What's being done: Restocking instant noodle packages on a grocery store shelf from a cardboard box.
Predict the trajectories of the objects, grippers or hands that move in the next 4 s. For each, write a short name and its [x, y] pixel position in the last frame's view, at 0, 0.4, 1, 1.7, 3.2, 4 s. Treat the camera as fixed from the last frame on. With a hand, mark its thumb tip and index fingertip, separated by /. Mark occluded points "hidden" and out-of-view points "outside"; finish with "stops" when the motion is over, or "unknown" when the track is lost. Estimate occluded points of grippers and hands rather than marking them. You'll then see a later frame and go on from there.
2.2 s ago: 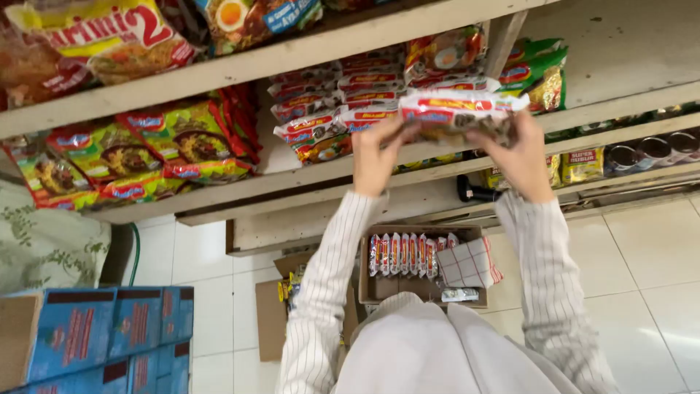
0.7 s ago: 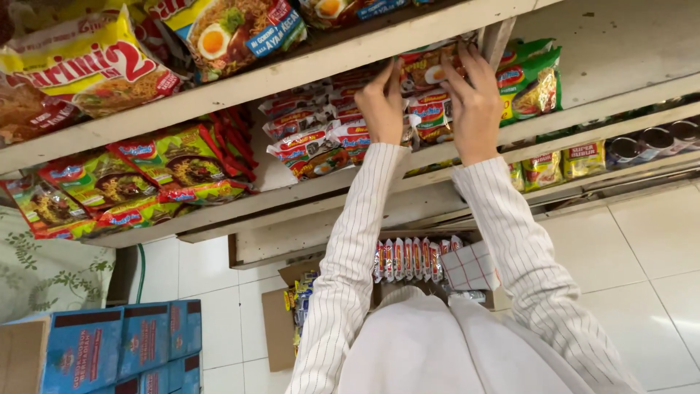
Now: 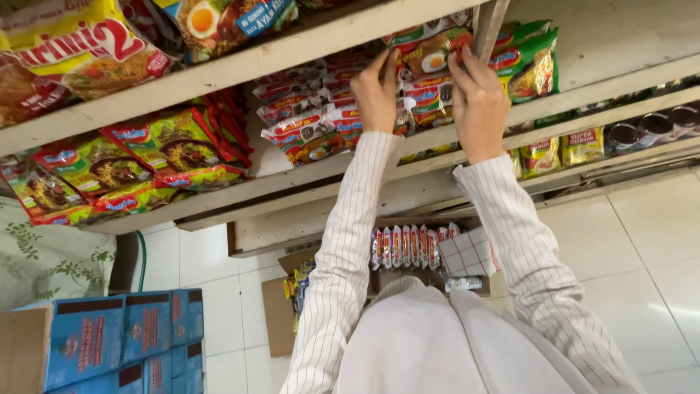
white Indomie fried noodle packet: [430, 55] hidden hidden hidden [410, 44] [410, 44]
white Indomie fried noodle packet: hidden hidden hidden hidden [459, 279] [382, 243]
white cloth with red stripes: [468, 253] [468, 253] [480, 267] [606, 326] [504, 260] [423, 218]

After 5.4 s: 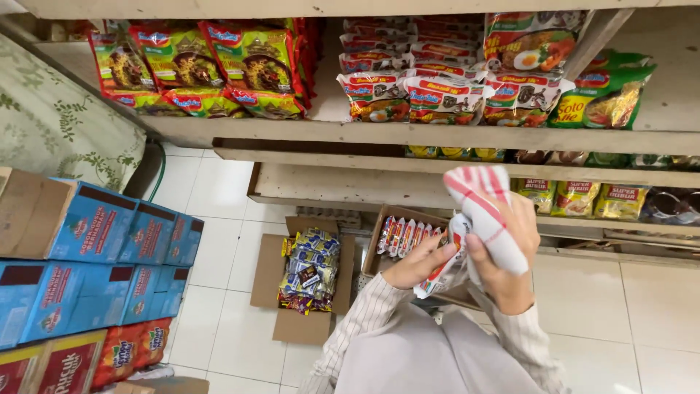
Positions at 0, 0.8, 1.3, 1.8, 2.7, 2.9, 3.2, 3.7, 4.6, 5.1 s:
white Indomie fried noodle packet: [446, 258] [448, 260] [439, 100] [468, 31] hidden hidden hidden hidden [458, 42] hidden
white Indomie fried noodle packet: hidden hidden hidden hidden [499, 255] [499, 255] [478, 272] [477, 281] [486, 201] [426, 223]
white cloth with red stripes: [487, 213] [492, 225] [554, 229] [580, 301] [536, 312] [488, 309] [469, 299] [461, 299] [539, 235] [527, 182]
left hand: [453, 248]/[470, 236] [454, 248]/[468, 261] [442, 143]/[432, 87] [467, 48]/outside [509, 169]/[493, 168] [504, 249]/[498, 245] [475, 261]/[481, 259] [478, 262]/[483, 259] [445, 196]/[454, 203] [405, 194]/[437, 183]
right hand: [466, 234]/[484, 194] [485, 211]/[482, 207] [592, 213]/[576, 206] [623, 298]/[613, 293] [535, 301]/[536, 299] [495, 298]/[492, 295] [477, 290]/[472, 286] [473, 294]/[469, 298] [562, 217]/[541, 204] [543, 183]/[536, 176]

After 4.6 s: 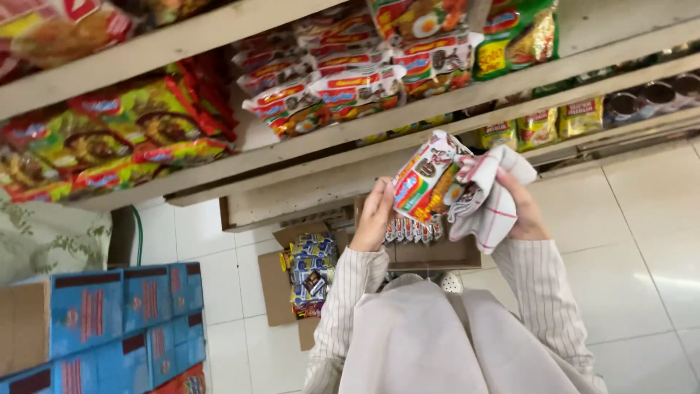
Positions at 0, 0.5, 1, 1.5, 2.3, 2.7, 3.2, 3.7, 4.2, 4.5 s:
white Indomie fried noodle packet: [429, 177] [372, 228] [345, 208] [370, 203] [362, 232] [398, 252] [380, 230] [388, 228] [373, 216] [392, 237]
white cloth with red stripes: [490, 195] [453, 154] [377, 255] [380, 262] [413, 249] [440, 224] [383, 212] [401, 182] [414, 221] [454, 224]
left hand: [386, 187]/[399, 189] [337, 209]/[368, 182] [297, 218]/[335, 163] [341, 213]/[381, 177] [309, 229]/[342, 182] [339, 228]/[396, 231] [361, 211]/[393, 193] [368, 214]/[392, 189] [344, 224]/[346, 188] [368, 258]/[373, 233]
right hand: [505, 170]/[483, 161] [466, 153]/[461, 143] [366, 285]/[362, 251] [363, 268]/[365, 231] [399, 252]/[406, 214] [429, 243]/[419, 204] [380, 248]/[377, 203] [378, 226]/[385, 181] [378, 250]/[396, 201] [427, 225]/[424, 196]

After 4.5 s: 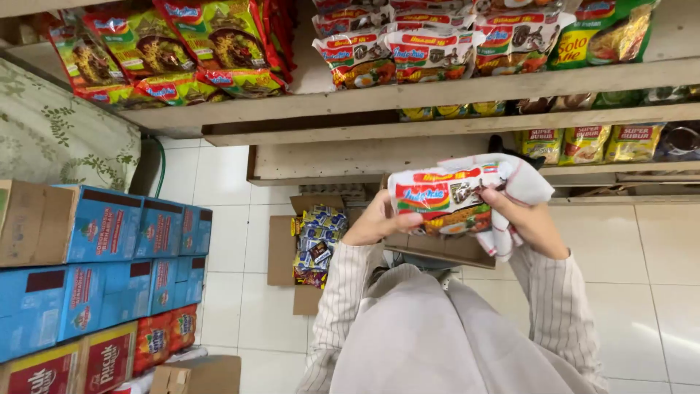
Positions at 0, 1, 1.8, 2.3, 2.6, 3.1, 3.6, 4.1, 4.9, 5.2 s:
white Indomie fried noodle packet: [443, 200] [456, 202] [401, 100] outside outside outside hidden hidden [392, 4] [392, 4]
white Indomie fried noodle packet: hidden hidden hidden hidden hidden hidden [467, 194] [465, 232] [491, 229] [499, 213]
white cloth with red stripes: [514, 195] [501, 156] [452, 129] [450, 5] outside outside [509, 205] [446, 269] [494, 266] [542, 236]
left hand: [415, 214]/[421, 196] [453, 219]/[455, 184] [378, 102]/[365, 87] [414, 10]/outside [416, 1]/outside [410, 2]/outside [440, 142]/[440, 132] [465, 222]/[469, 212] [499, 205]/[498, 199] [500, 215]/[513, 189]
right hand: [487, 191]/[488, 165] [492, 165]/[497, 119] [431, 113]/[439, 93] [427, 0]/outside outside [435, 17]/outside [507, 195]/[515, 193] [454, 260]/[454, 261] [496, 253]/[498, 254] [537, 226]/[536, 217]

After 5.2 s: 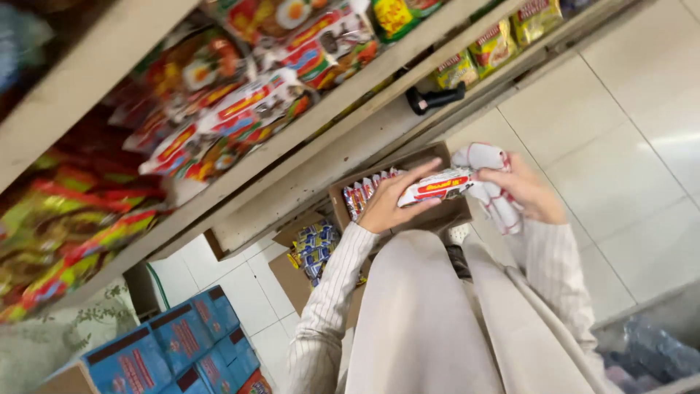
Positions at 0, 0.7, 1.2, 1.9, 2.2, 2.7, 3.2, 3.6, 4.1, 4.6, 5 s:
white Indomie fried noodle packet: [436, 187] [298, 221] [301, 266] [325, 230] [329, 268] [286, 260] [261, 294] [345, 264] [360, 299] [343, 253] [313, 283]
white cloth with red stripes: [490, 181] [322, 279] [324, 271] [333, 277] [348, 189] [359, 223] [382, 274] [354, 265] [346, 267] [399, 236] [361, 320]
left hand: [433, 204]/[432, 169] [253, 279]/[267, 214] [266, 311]/[282, 234] [287, 289]/[311, 240] [267, 306]/[302, 261] [224, 307]/[234, 263] [225, 303]/[253, 245] [338, 270]/[343, 224] [350, 270]/[362, 232] [322, 274]/[317, 232] [271, 277]/[314, 238]
right hand: [479, 175]/[475, 162] [324, 304]/[303, 269] [318, 297]/[302, 255] [329, 303]/[322, 280] [364, 193]/[351, 171] [333, 242]/[329, 212] [367, 291]/[355, 283] [340, 325]/[340, 245] [366, 292]/[339, 252] [363, 231]/[366, 215] [360, 322]/[350, 329]

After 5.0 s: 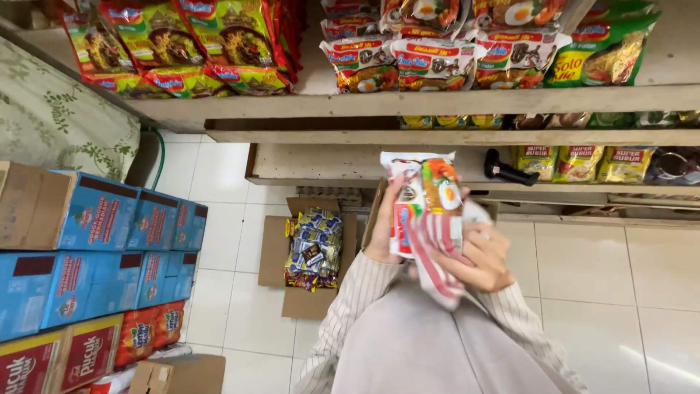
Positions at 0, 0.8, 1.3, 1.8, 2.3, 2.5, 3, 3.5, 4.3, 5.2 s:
white Indomie fried noodle packet: [422, 199] [446, 266] [470, 268] [484, 286] [486, 288] [492, 292] [479, 261] [448, 246] [436, 260] [439, 145]
white cloth with red stripes: [446, 246] [504, 237] [583, 237] [586, 259] [560, 275] [556, 277] [551, 277] [495, 288] [478, 267] [459, 237]
left hand: [397, 173]/[444, 171] [467, 239]/[473, 217] [477, 254]/[490, 243] [461, 248]/[500, 254] [472, 256]/[492, 263] [482, 261]/[501, 269] [476, 237]/[492, 247] [436, 224]/[449, 226] [413, 238]/[437, 236] [411, 145]/[412, 139]
right hand: [437, 252]/[439, 243] [480, 238]/[491, 212] [605, 220]/[579, 204] [574, 251]/[590, 236] [550, 284]/[559, 265] [541, 285]/[545, 270] [561, 290]/[569, 282] [468, 320]/[468, 311] [470, 245]/[459, 232] [449, 167]/[454, 138]

